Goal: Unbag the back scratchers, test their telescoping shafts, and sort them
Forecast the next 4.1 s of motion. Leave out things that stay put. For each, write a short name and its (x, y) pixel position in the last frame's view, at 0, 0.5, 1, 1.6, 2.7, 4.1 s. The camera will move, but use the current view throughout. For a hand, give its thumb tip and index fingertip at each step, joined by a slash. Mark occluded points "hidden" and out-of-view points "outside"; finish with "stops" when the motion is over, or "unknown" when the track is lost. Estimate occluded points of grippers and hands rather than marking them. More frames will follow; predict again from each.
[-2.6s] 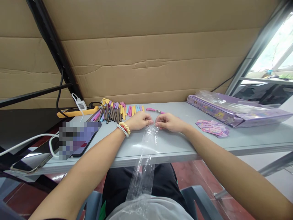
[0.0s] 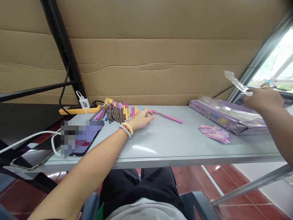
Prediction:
pink telescoping back scratcher: (166, 116) (166, 116) (166, 116) (165, 115) (158, 113) (155, 118)
left hand: (155, 116)/(153, 117) (156, 120)/(153, 120) (153, 124)/(152, 125) (152, 125)/(151, 125) (153, 116)/(154, 112) (153, 119)/(152, 121)

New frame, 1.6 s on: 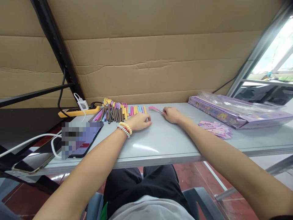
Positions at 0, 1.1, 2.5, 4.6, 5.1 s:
pink telescoping back scratcher: (163, 113) (155, 112) (153, 117) (165, 96) (164, 96)
left hand: (151, 123)/(150, 123) (152, 114)/(153, 111) (152, 118)/(151, 119) (115, 96)/(118, 96) (113, 97)/(116, 96)
right hand: (162, 113)/(163, 114) (159, 110)/(160, 106) (156, 116)/(160, 119) unknown

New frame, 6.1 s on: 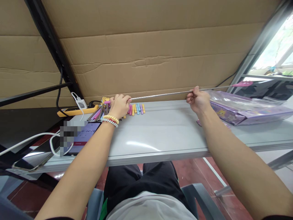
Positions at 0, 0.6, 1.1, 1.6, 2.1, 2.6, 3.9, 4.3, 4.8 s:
pink telescoping back scratcher: (176, 93) (167, 93) (158, 96) (158, 99) (161, 98) (162, 100) (164, 98) (159, 98) (156, 101)
pink handle grip: (110, 102) (100, 101) (93, 101) (93, 101) (100, 97) (101, 99) (114, 97) (125, 102) (129, 106)
left hand: (130, 99)/(131, 101) (117, 100)/(119, 100) (109, 102)/(111, 100) (107, 102)/(108, 99) (111, 100)/(99, 94) (106, 101)/(98, 96) (115, 103)/(111, 96) (122, 106)/(120, 106) (125, 110)/(122, 109)
right hand: (194, 83)/(191, 91) (198, 86)/(196, 89) (215, 90)/(213, 93) (215, 91)/(214, 93) unknown

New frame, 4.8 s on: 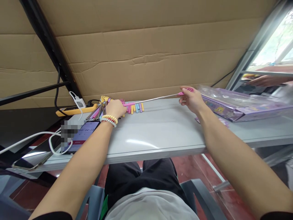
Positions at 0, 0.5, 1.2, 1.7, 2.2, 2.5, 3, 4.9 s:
pink telescoping back scratcher: (155, 99) (151, 101) (151, 102) (149, 104) (156, 99) (157, 94) (148, 90) (153, 97)
pink handle grip: (128, 105) (129, 106) (135, 106) (139, 107) (148, 104) (148, 101) (143, 99) (149, 103)
left hand: (123, 108)/(120, 108) (125, 110)/(122, 108) (131, 111)/(128, 110) (138, 111)/(134, 111) (148, 105)/(145, 108) (147, 103)/(147, 107) (144, 101)/(144, 106) (152, 106)/(148, 108)
right hand: (180, 89)/(181, 90) (170, 94)/(173, 95) (166, 96)/(168, 95) (157, 99)/(159, 98) (162, 93)/(164, 94) (157, 90)/(157, 93) (147, 89)/(144, 90) (152, 94)/(153, 94)

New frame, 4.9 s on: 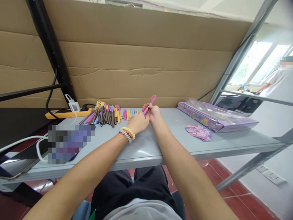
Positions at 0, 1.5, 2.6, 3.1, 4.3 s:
pink telescoping back scratcher: (149, 106) (159, 102) (157, 97) (161, 102) (169, 99)
pink handle grip: (145, 111) (148, 116) (141, 113) (144, 117) (132, 114)
left hand: (148, 115)/(144, 116) (152, 123)/(148, 120) (147, 122)/(142, 117) (148, 119)/(142, 122) (133, 115)/(136, 113)
right hand: (148, 103)/(149, 103) (156, 103)/(155, 105) (153, 102)/(146, 103) (157, 104)/(154, 107) (165, 99)/(163, 103)

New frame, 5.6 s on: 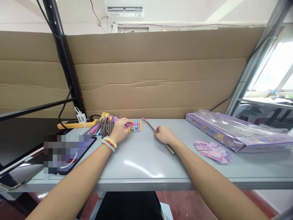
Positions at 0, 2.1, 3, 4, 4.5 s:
pink telescoping back scratcher: (157, 134) (157, 136) (140, 127) (145, 120) (111, 110)
left hand: (132, 125)/(133, 124) (98, 124)/(95, 123) (126, 114)/(124, 121) (130, 113)/(131, 117) (118, 111)/(115, 113)
right hand: (157, 135)/(157, 135) (150, 135)/(153, 132) (153, 133)/(155, 133) (149, 128)/(150, 133) (147, 129)/(149, 134)

